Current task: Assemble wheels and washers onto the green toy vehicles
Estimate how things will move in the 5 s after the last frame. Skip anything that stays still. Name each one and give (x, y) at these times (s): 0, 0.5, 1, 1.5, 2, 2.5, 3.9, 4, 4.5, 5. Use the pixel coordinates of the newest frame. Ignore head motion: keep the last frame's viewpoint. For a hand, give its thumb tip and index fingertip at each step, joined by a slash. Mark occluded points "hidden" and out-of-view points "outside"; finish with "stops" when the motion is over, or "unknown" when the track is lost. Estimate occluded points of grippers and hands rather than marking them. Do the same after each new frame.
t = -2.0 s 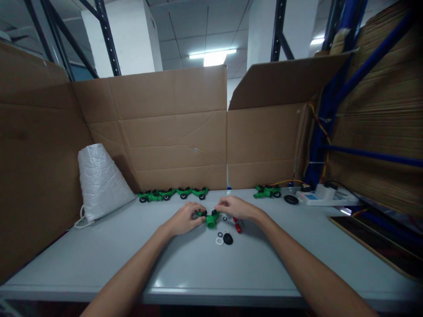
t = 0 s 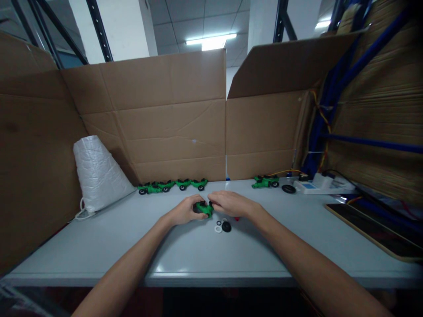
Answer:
green toy motorcycle: (205, 209) (203, 200) (202, 203) (202, 193) (201, 189) (203, 191) (207, 206) (207, 207) (208, 207) (204, 206)
left hand: (208, 217)/(208, 208) (206, 209)/(207, 195) (207, 213)/(207, 198) (206, 200)/(202, 184) (199, 189)/(197, 181) (201, 187)/(201, 177) (203, 198)/(203, 198) (203, 199)/(204, 199) (202, 201)/(202, 200) (193, 200)/(201, 200)
right hand: (213, 206)/(213, 207) (211, 200)/(206, 197) (207, 205)/(207, 198) (208, 191)/(213, 190) (204, 189)/(209, 193) (202, 188)/(211, 193) (211, 203)/(211, 202) (211, 203)/(212, 203) (228, 180)/(227, 177) (226, 220)/(232, 212)

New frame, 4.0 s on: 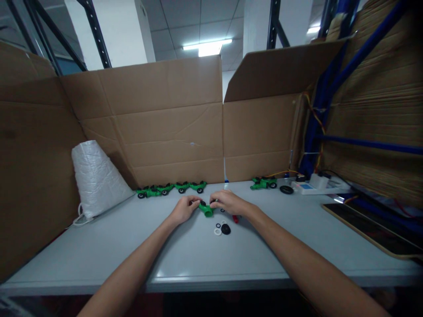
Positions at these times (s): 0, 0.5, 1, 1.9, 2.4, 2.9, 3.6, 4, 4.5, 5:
green toy motorcycle: (206, 210) (207, 209) (203, 209) (200, 207) (193, 195) (192, 191) (197, 194) (199, 196) (198, 194) (201, 192)
white ring washer: (217, 232) (217, 232) (217, 232) (215, 231) (208, 196) (206, 185) (201, 191) (203, 191) (200, 195) (201, 195)
left hand: (202, 202)/(203, 202) (201, 203)/(201, 203) (192, 203)/(200, 203) (204, 208)/(198, 208) (192, 186)/(198, 193) (191, 184)/(199, 189) (197, 188)/(201, 196) (201, 191)/(203, 197) (198, 189)/(197, 198) (198, 192)/(199, 199)
right hand: (210, 206)/(211, 206) (226, 182)/(225, 179) (226, 222)/(231, 214) (218, 240)/(216, 229) (205, 195)/(204, 194) (208, 185)/(208, 185) (206, 192)/(204, 193) (206, 192)/(202, 195) (198, 196)/(206, 186) (201, 195)/(203, 191)

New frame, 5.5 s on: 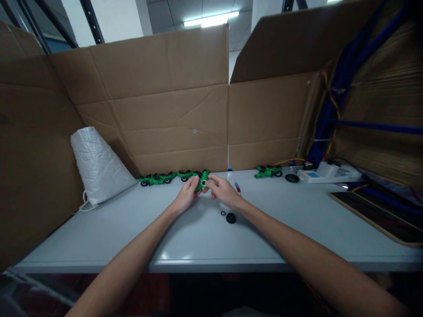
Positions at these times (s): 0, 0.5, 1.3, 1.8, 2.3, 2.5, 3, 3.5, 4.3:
left hand: (199, 177)/(200, 187) (203, 180)/(204, 186) (204, 185)/(203, 191) (202, 183)/(201, 190) (199, 179)/(199, 189) stops
right hand: (205, 183)/(203, 182) (208, 177)/(208, 180) (209, 186)/(212, 193) (208, 187)/(209, 193) (205, 183)/(207, 190) (202, 180)/(206, 191) (201, 182)/(205, 194) (202, 188)/(208, 197) (203, 184)/(205, 192)

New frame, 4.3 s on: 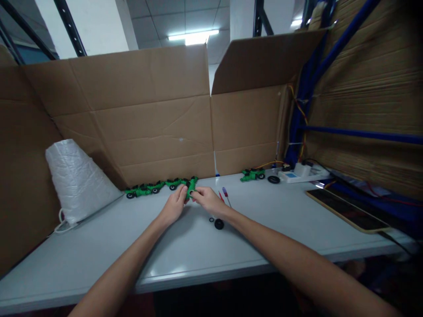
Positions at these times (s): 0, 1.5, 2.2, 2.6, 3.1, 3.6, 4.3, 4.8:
green toy motorcycle: (190, 188) (192, 186) (191, 188) (192, 199) (191, 201) (190, 192) (190, 188) (179, 185)
white ring washer: hidden hidden hidden hidden hidden (191, 197) (185, 190) (181, 186)
left hand: (188, 188)/(189, 196) (188, 184)/(190, 196) (191, 188)/(190, 198) (193, 194)/(192, 203) (193, 194)/(187, 206) (190, 188)/(188, 201) (188, 187)/(187, 197) (177, 181)/(180, 188)
right hand: (191, 194)/(194, 200) (192, 188)/(196, 197) (193, 195)/(199, 202) (192, 207)/(202, 213) (193, 205)/(196, 204) (194, 196)/(196, 198) (194, 197)/(197, 198) (211, 229)/(212, 217)

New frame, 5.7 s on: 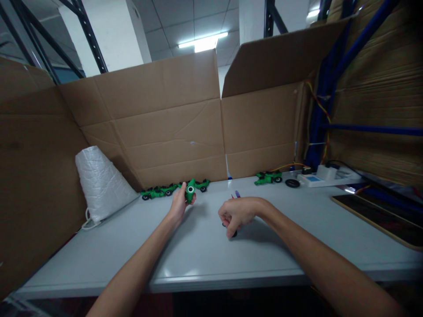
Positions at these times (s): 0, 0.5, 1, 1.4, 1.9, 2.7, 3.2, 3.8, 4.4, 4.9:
green toy motorcycle: (190, 191) (190, 191) (193, 192) (196, 195) (198, 196) (196, 196) (198, 194) (199, 196) (196, 195) (201, 195)
black toy wheel: (235, 233) (225, 225) (211, 191) (208, 190) (204, 192) (203, 195) (205, 197) (207, 198) (204, 196) (209, 200)
left hand: (187, 182)/(194, 191) (186, 182)/(194, 191) (192, 184)/(196, 194) (198, 188)/(198, 193) (202, 192)/(201, 196) (205, 194)/(204, 197) (205, 195)/(204, 194) (208, 198)/(206, 196) (205, 196)/(204, 194) (209, 199)/(207, 198)
right hand: (230, 242)/(231, 228) (219, 226)/(225, 223) (207, 197)/(207, 189) (209, 194)/(204, 186) (207, 197)/(204, 190) (207, 199)/(207, 191) (207, 192)/(211, 198) (209, 190)/(210, 195) (206, 194)/(209, 200) (209, 191)/(213, 200)

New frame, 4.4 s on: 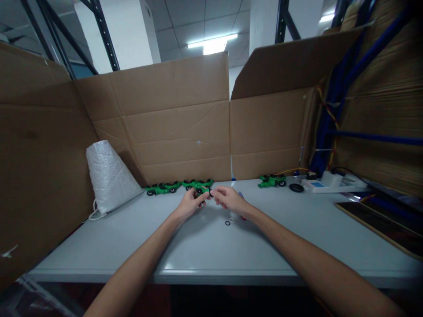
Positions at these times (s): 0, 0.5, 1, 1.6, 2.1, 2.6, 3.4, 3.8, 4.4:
right hand: (211, 192)/(213, 198) (214, 190)/(217, 198) (215, 197)/(211, 186) (212, 191)/(212, 186) (212, 192)/(211, 188) (212, 197)/(211, 191) (211, 193)/(212, 195) (211, 191)/(213, 196) (210, 194)/(210, 193)

